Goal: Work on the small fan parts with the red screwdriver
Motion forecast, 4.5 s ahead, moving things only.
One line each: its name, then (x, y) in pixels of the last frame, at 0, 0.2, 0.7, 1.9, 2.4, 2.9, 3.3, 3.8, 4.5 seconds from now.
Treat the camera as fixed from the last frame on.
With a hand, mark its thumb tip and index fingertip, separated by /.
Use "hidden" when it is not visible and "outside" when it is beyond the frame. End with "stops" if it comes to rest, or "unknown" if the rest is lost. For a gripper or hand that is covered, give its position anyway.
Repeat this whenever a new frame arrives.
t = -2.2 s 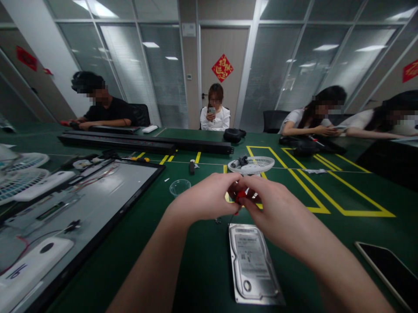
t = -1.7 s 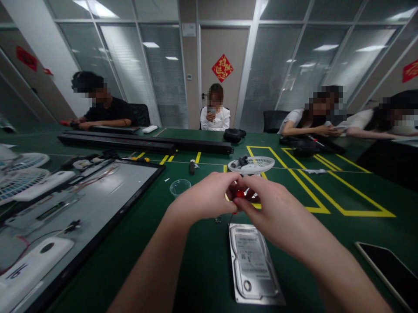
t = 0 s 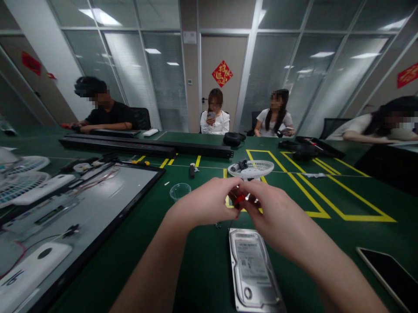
left hand: (238, 213)/(247, 198) (238, 213)/(244, 199) (239, 213)/(246, 199) (242, 218)/(247, 207) stops
right hand: (246, 201)/(233, 198) (241, 203)/(233, 197) (242, 203)/(235, 199) (241, 204)/(245, 203) (242, 201)/(244, 202) (245, 200)/(245, 202) (244, 201)/(243, 201) stops

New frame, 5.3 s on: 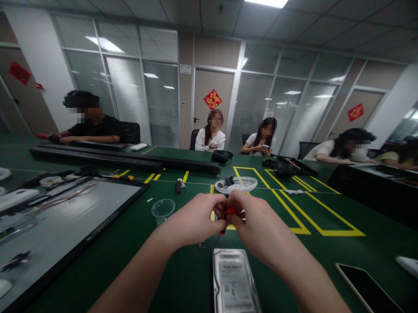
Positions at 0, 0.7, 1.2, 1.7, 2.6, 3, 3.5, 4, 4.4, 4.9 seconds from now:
right hand: (233, 216)/(228, 213) (228, 214)/(227, 214) (228, 214)/(226, 213) (230, 214)/(223, 213) (228, 213)/(217, 211) (226, 214)/(216, 212) (226, 214)/(216, 210) stops

